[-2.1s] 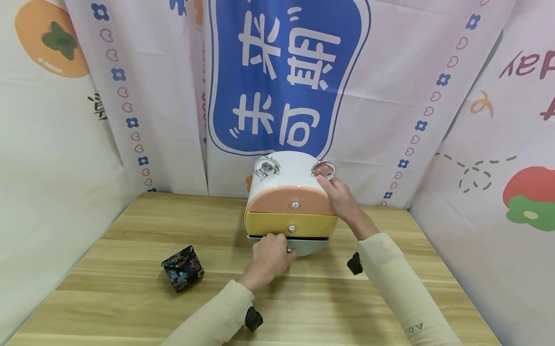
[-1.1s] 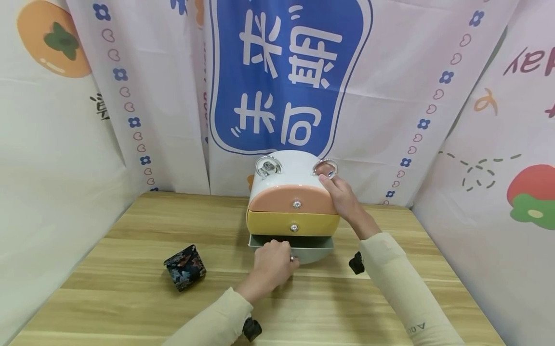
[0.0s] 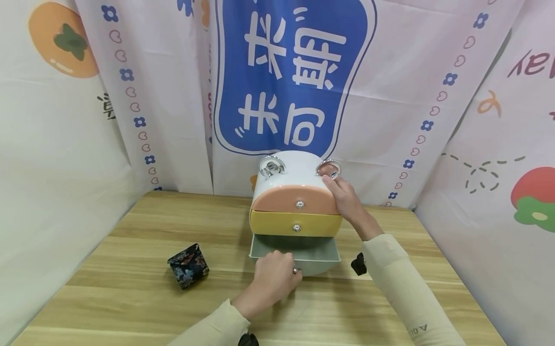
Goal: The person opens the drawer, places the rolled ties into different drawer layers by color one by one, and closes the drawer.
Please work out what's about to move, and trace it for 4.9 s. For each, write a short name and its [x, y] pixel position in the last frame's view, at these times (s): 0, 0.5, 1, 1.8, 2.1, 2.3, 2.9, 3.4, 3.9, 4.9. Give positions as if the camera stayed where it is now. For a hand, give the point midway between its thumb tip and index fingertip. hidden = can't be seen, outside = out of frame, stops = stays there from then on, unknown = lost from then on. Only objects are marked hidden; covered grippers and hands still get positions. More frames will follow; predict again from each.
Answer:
dark floral rolled tie: [188, 265] [188, 265] [188, 265] [188, 265] [188, 265] [188, 265] [188, 264] [187, 265] [188, 264] [193, 252]
left hand: [287, 275] [287, 278] [280, 283] [231, 263] [208, 256] [195, 258] [178, 261] [178, 267] [182, 268] [188, 257]

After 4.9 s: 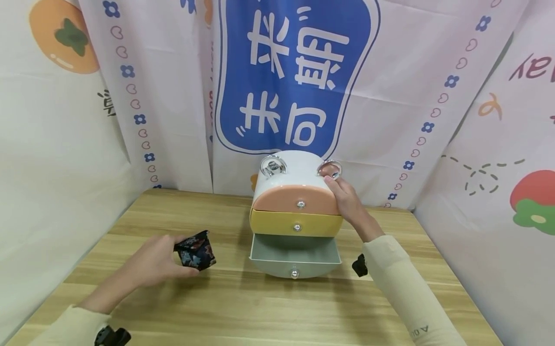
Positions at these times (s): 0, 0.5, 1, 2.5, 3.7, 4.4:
dark floral rolled tie: [196, 251] [213, 247] [243, 248] [284, 247] [296, 250] [292, 250]
left hand: [189, 255] [207, 251] [234, 251] [273, 252] [284, 255] [276, 254]

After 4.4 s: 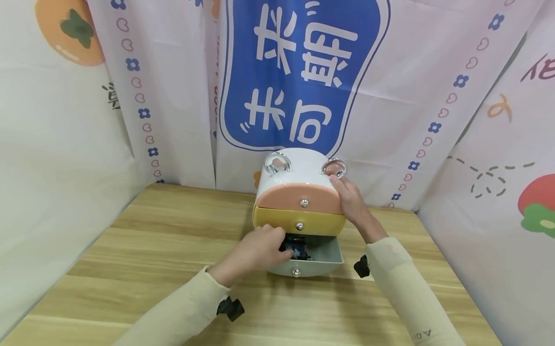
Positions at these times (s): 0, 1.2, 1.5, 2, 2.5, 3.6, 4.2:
green plastic drawer with silver knob: [298, 258] [298, 258] [298, 256] [297, 253] [297, 249] [298, 244] [298, 241]
left hand: [279, 252] [288, 288] [288, 281] [286, 271] [286, 264] [287, 256] [286, 252]

